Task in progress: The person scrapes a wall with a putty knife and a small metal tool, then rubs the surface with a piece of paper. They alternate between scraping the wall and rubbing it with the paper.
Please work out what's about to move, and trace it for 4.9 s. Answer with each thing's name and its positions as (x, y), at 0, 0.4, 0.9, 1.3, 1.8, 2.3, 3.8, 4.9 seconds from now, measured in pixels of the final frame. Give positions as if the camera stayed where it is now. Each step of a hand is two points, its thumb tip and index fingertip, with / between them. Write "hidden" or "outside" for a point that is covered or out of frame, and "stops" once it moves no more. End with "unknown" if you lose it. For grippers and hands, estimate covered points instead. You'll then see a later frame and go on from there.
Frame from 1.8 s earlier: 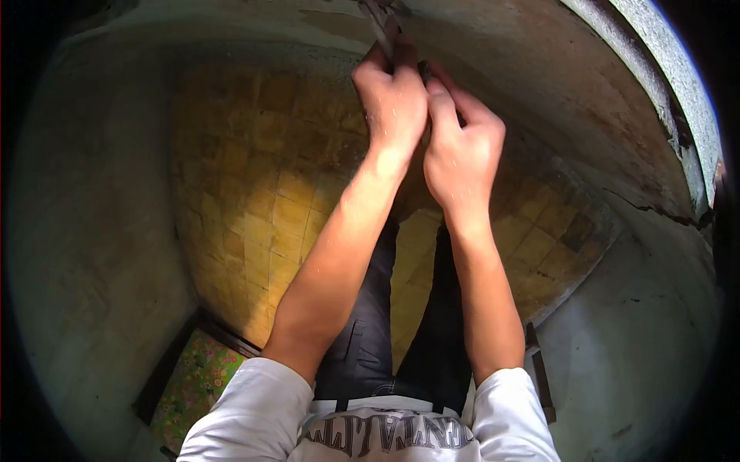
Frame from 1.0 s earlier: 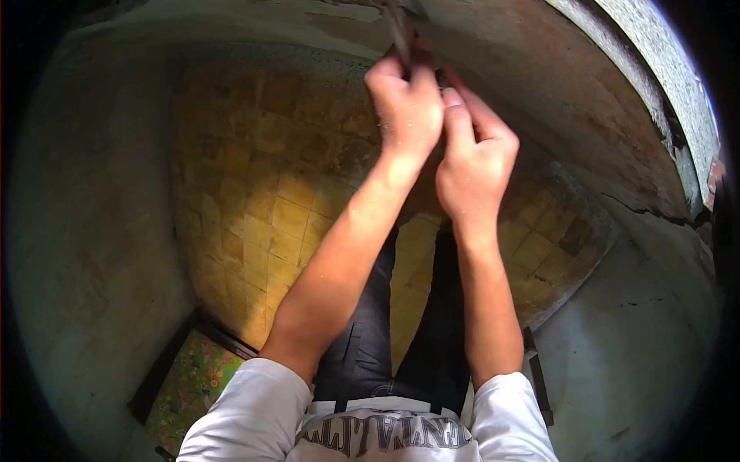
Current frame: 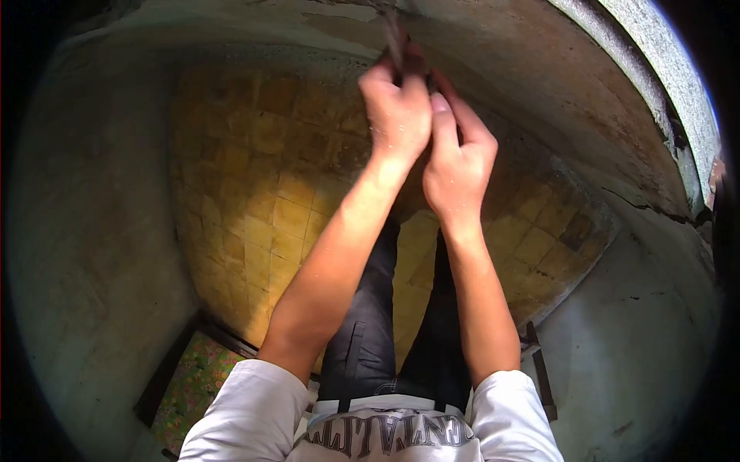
rusty putty knife: (429, 81) (398, 21) (399, 23) (405, 25) (413, 30) (400, 19) (418, 26) (407, 68)
folded piece of sandpaper: (395, 42) (412, 62) (424, 69) (429, 73) (436, 79) (427, 75) (438, 73) (368, 55)
left hand: (409, 45)/(415, 54) (411, 75)/(400, 33) (417, 72)/(399, 29) (414, 69)/(401, 26) (418, 79)/(410, 33) (411, 67)/(394, 20) (418, 83)/(401, 24) (390, 62)/(407, 52)
right hand: (443, 101)/(437, 76) (428, 97)/(421, 68) (416, 95)/(424, 69) (408, 88)/(413, 68) (418, 104)/(424, 88) (403, 82)/(406, 70) (429, 99)/(428, 92) (409, 119)/(421, 102)

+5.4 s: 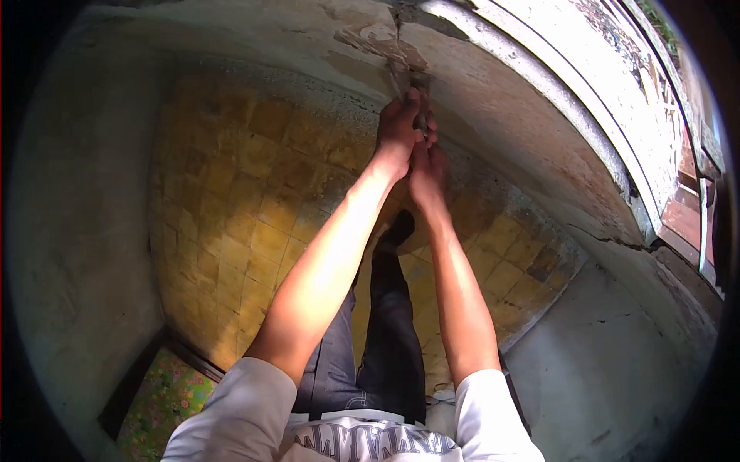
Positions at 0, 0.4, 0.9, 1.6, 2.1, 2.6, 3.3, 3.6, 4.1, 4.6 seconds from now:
rusty putty knife: (423, 113) (428, 104) (431, 102) (432, 104) (432, 102) (424, 94) (415, 127) (451, 122) (456, 138) (458, 147)
folded piece of sandpaper: (399, 83) (402, 81) (402, 81) (403, 81) (405, 83) (387, 70) (382, 92) (405, 154) (402, 169) (404, 179)
left hand: (414, 91)/(426, 108) (418, 89)/(428, 110) (420, 88)/(428, 107) (419, 89)/(432, 108) (419, 86)/(430, 108) (409, 76)/(422, 96) (395, 95)/(413, 106) (408, 165)/(411, 156) (387, 160)/(398, 175) (400, 175)/(400, 175)
right hand: (417, 135)/(409, 133) (420, 136)/(414, 136) (414, 135)/(409, 134) (423, 133)/(417, 138) (417, 135)/(413, 135) (416, 123)/(416, 110) (414, 145)/(420, 149) (410, 150)/(414, 158) (409, 170)/(407, 174) (415, 180)/(421, 188)

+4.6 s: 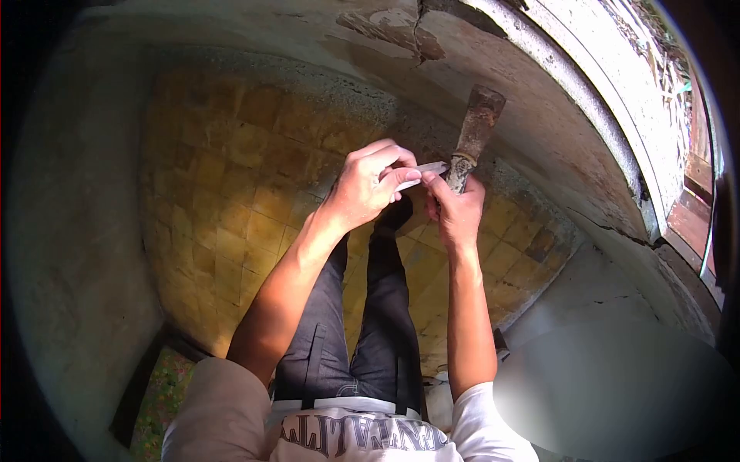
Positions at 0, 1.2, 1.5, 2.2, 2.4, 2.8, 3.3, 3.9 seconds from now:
rusty putty knife: (473, 141) (477, 147) (476, 145) (481, 152) (490, 174) (506, 192) (517, 204) (474, 217)
folded piece of sandpaper: (416, 176) (418, 186) (437, 174) (397, 151) (392, 108) (446, 63) (466, 65) (449, 46)
left hand: (414, 172)/(413, 171) (406, 184)/(417, 168) (419, 199)/(436, 166) (400, 154)/(402, 110) (410, 93)/(375, 58) (423, 55)/(405, 48) (418, 57)/(418, 48) (401, 38)/(416, 16)
right hand: (428, 176)/(433, 184) (435, 193)/(437, 189) (434, 183)/(432, 183) (444, 168)/(440, 172) (457, 183)/(450, 186) (478, 203)/(466, 202) (500, 216)/(481, 212) (487, 214)/(461, 214)

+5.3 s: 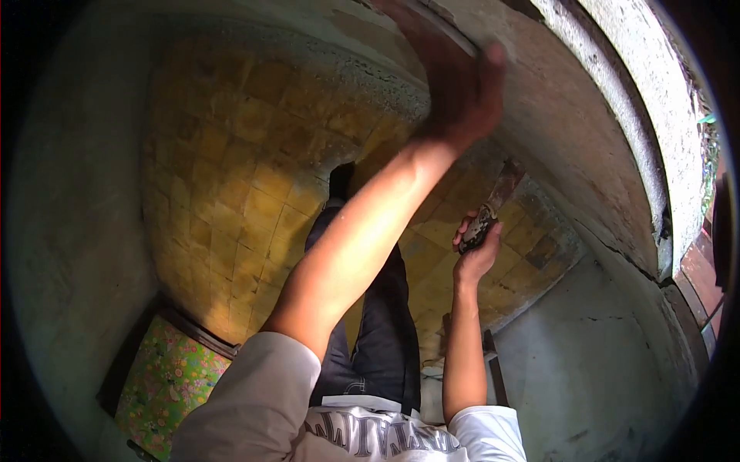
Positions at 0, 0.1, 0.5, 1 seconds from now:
rusty putty knife: (493, 204) (490, 206) (491, 205) (470, 155)
folded piece of sandpaper: (451, 31) (469, 39) (485, 79) (417, 153)
left hand: (495, 43)/(394, 6) (541, 71)/(436, 15) (500, 97)/(456, 53) (419, 151)/(435, 147)
right hand: (502, 224)/(470, 214) (502, 222)/(470, 213) (501, 224)/(470, 214) (455, 170)/(458, 168)

